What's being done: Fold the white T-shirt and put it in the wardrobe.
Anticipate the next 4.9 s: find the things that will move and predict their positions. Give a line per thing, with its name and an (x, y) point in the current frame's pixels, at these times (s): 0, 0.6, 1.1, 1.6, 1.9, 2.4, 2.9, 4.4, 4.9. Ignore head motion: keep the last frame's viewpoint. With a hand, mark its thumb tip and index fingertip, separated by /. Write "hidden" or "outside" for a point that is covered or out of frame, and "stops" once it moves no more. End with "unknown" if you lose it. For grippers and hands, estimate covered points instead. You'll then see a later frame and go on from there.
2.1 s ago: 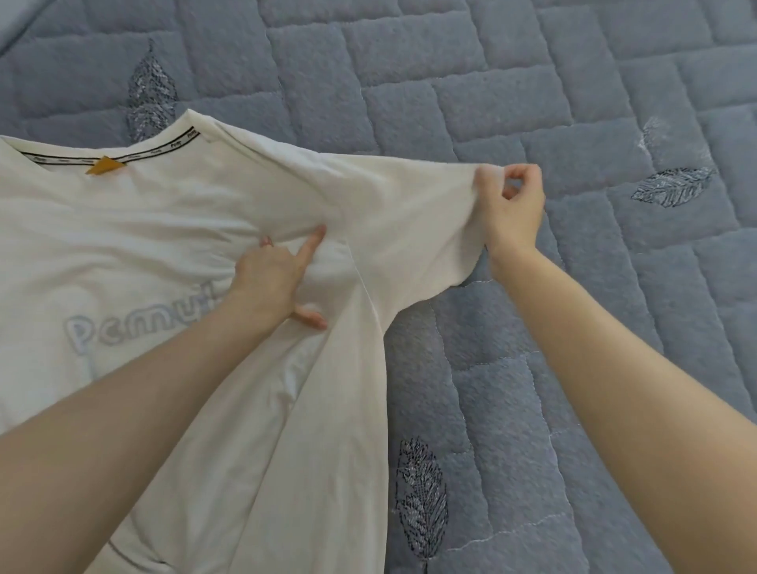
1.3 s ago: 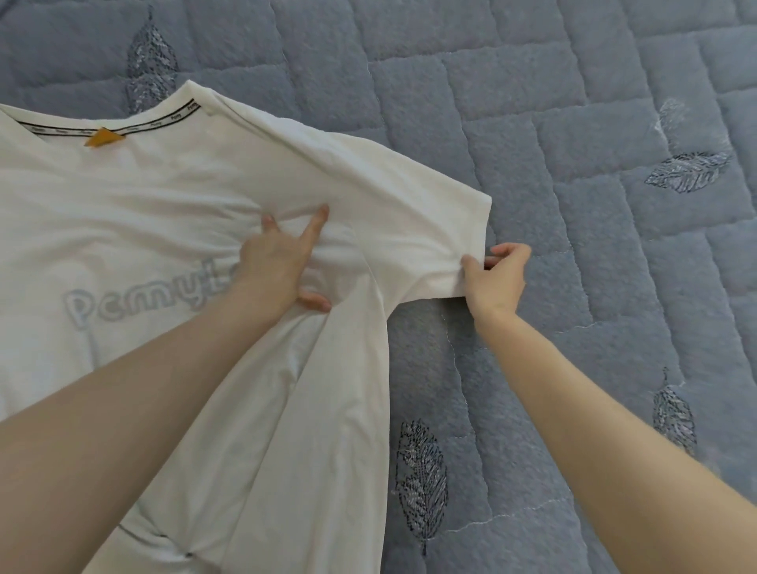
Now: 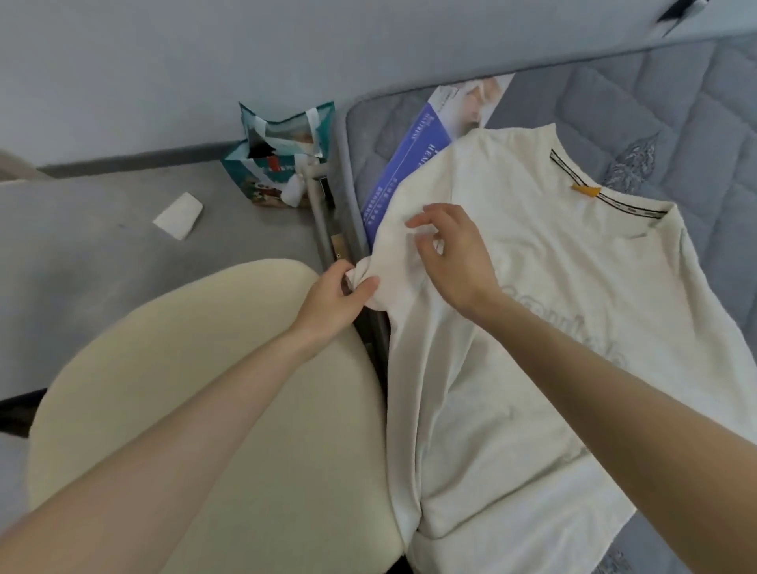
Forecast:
white T-shirt: (544, 355) (530, 337) (542, 344) (513, 329) (537, 348) (559, 382) (572, 378) (538, 369) (527, 348)
left hand: (374, 279)/(362, 287) (369, 314)/(368, 296) (422, 325)/(409, 307) (325, 262)/(320, 239) (411, 313)/(427, 293) (588, 392)/(595, 374) (706, 421)/(717, 411) (552, 260)/(532, 230) (512, 222)/(503, 221)
right hand: (423, 233)/(408, 221) (457, 244)/(457, 244) (411, 244)/(458, 217) (388, 114)/(385, 102) (496, 188)/(494, 181) (686, 398)/(678, 379) (729, 468)/(706, 472) (666, 359)/(670, 345) (652, 307)/(650, 311)

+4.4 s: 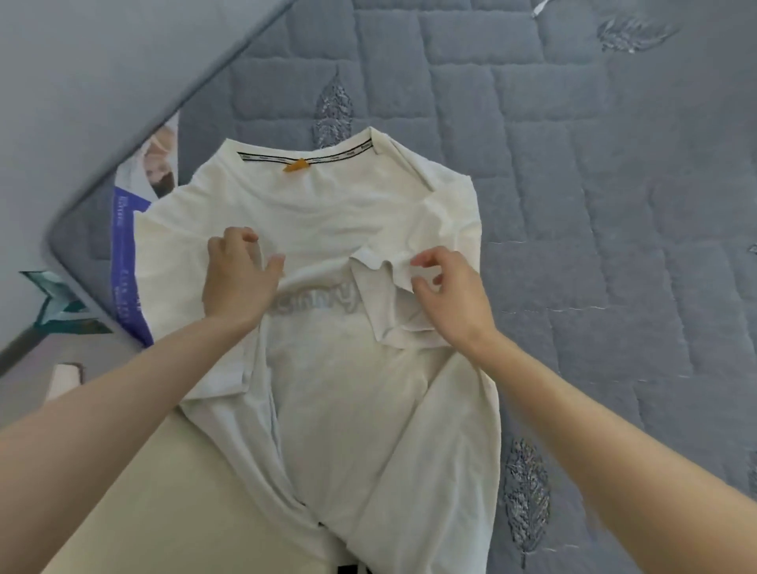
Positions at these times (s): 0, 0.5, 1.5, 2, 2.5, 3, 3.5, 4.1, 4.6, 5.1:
white T-shirt: (331, 349) (319, 335) (329, 338) (341, 419) (345, 432) (337, 390) outside hidden (294, 397) (325, 406)
left hand: (279, 253)/(252, 238) (242, 239)/(237, 242) (218, 239)/(212, 228) (226, 405)/(251, 355) (221, 356)/(230, 310) (156, 288)/(148, 288) outside unknown
right hand: (415, 273)/(415, 257) (395, 230)/(398, 234) (389, 220)/(398, 215) (441, 348)/(431, 326) (421, 343)/(408, 304) (431, 295)/(444, 277) outside unknown

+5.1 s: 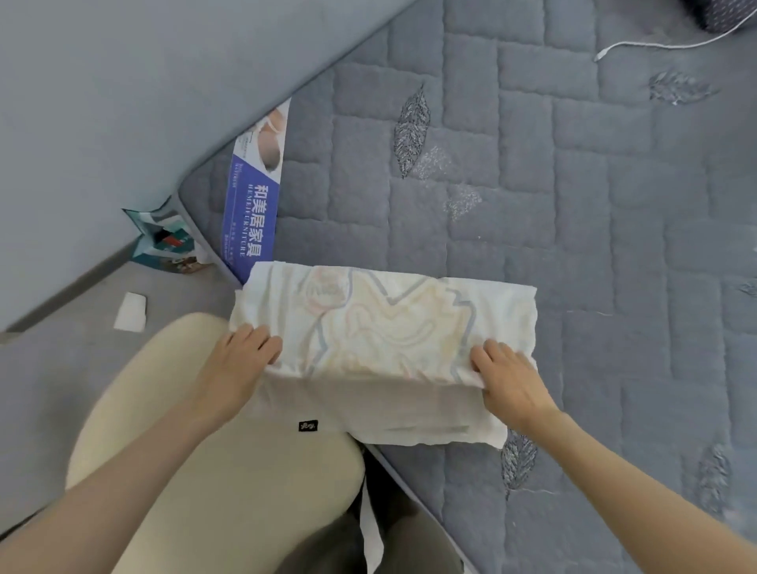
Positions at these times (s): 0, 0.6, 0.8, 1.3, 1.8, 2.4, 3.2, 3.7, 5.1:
white T-shirt: (384, 349) (388, 357) (383, 356) (405, 368) (423, 367) (409, 317) (416, 297) (418, 306) (354, 356)
left hand: (242, 368)/(263, 363) (374, 324)/(386, 297) (393, 315)/(394, 281) (404, 369)/(392, 365) (453, 320)/(435, 321) (377, 241)/(321, 181) (350, 348)/(364, 331) (346, 274)/(324, 250) (295, 378)/(255, 351)
right hand: (497, 380)/(480, 365) (440, 438)/(424, 380) (467, 451)/(438, 397) (507, 344)/(498, 339) (490, 355)/(482, 372) (492, 289)/(541, 252) (487, 351)/(485, 316) (491, 298)/(523, 279) (376, 348)/(408, 283)

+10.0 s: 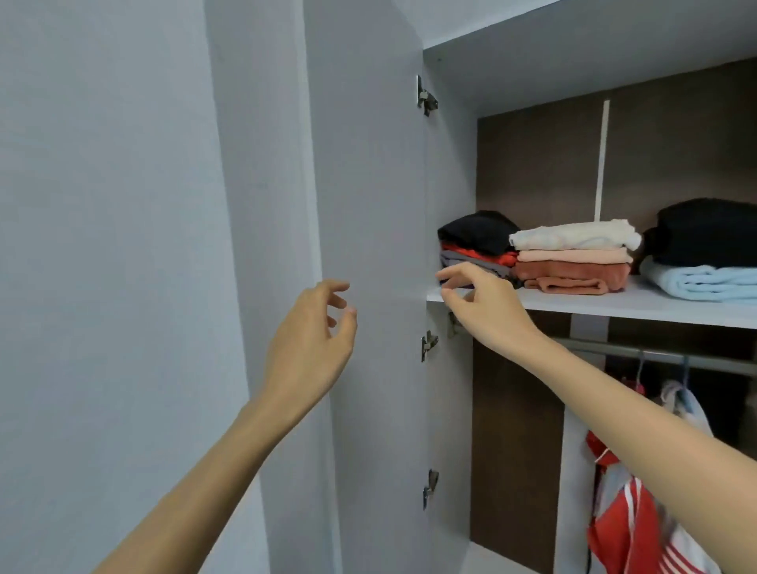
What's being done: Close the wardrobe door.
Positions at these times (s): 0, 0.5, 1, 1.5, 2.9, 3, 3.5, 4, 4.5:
plain white wardrobe door: (376, 325) (376, 325) (374, 353) (461, 355) (648, 341) stops
left hand: (352, 304)/(349, 279) (314, 393)/(297, 359) (335, 413)/(334, 367) (490, 430)/(494, 373) (653, 372)/(664, 338) (722, 388)/(730, 341) outside outside outside
right hand: (444, 286)/(435, 272) (306, 284)/(330, 273) (320, 290)/(340, 272) (493, 289)/(513, 267) (718, 267)/(702, 246) outside unknown

